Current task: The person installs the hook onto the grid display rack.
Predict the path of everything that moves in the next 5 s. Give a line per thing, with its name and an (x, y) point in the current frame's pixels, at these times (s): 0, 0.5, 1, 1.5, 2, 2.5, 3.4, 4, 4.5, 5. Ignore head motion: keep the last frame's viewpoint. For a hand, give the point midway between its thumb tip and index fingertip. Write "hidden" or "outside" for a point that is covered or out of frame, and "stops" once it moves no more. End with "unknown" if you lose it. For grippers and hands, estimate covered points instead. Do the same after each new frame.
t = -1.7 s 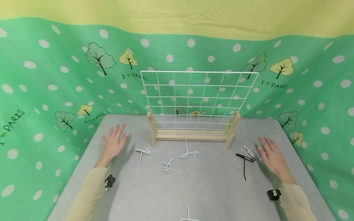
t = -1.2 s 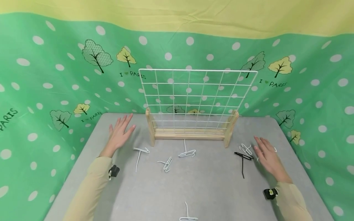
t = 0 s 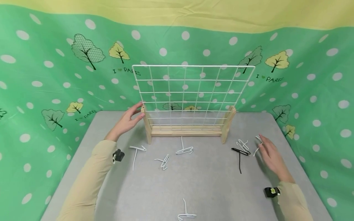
white wire hook: (259, 142) (259, 142) (259, 142) (261, 142) (261, 140) (258, 139) (259, 133) (254, 132) (250, 133) (246, 129)
right hand: (260, 141) (268, 144) (267, 146) (263, 147) (261, 145) (260, 143) (264, 139) (258, 138) (254, 138) (250, 134)

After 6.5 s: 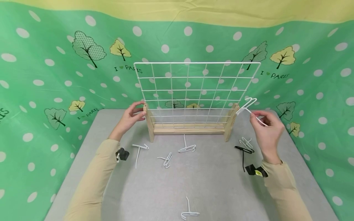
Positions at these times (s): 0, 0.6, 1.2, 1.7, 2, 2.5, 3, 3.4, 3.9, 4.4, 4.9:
white wire hook: (247, 107) (244, 99) (246, 89) (245, 85) (244, 85) (242, 87) stops
right hand: (253, 113) (251, 105) (254, 94) (252, 88) (250, 88) (246, 91) (245, 93) (243, 94) (246, 104) (239, 127) (238, 138)

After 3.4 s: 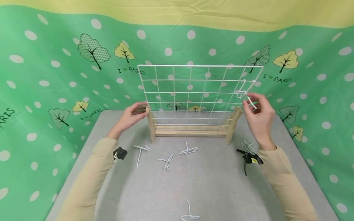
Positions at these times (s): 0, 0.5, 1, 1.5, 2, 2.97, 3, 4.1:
right hand: (246, 97) (249, 107) (241, 130) (240, 141) (248, 146) (258, 145) (258, 146) (254, 147)

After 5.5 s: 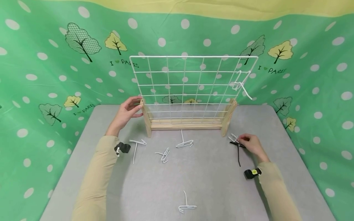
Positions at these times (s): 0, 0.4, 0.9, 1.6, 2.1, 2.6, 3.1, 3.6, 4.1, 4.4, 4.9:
white wire hook: (235, 139) (234, 138) (235, 136) (237, 130) (234, 131) (230, 131) (225, 125) (225, 117) (223, 110) (221, 105) (216, 102)
right hand: (238, 140) (237, 138) (238, 136) (241, 131) (238, 131) (233, 132) (227, 126) (227, 118) (225, 111) (224, 105) (218, 103)

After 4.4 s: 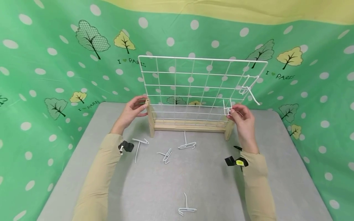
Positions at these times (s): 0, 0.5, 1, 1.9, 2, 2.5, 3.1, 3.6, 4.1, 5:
white wire hook: (228, 109) (223, 105) (224, 103) (223, 107) (222, 107) (220, 105) stops
right hand: (230, 109) (225, 106) (227, 103) (225, 109) (224, 109) (221, 120) (223, 126) (226, 131) (229, 136) (242, 145)

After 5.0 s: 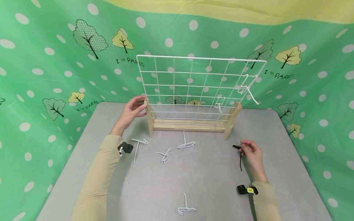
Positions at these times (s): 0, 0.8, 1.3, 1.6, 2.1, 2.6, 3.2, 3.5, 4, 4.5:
black wire hook: (241, 149) (241, 150) (242, 149) (241, 150) (243, 147) (242, 146) (236, 145) (231, 142) (225, 139) (223, 139)
right hand: (241, 144) (244, 152) (245, 152) (242, 152) (244, 151) (243, 150) (237, 149) (232, 146) (226, 142) (223, 142)

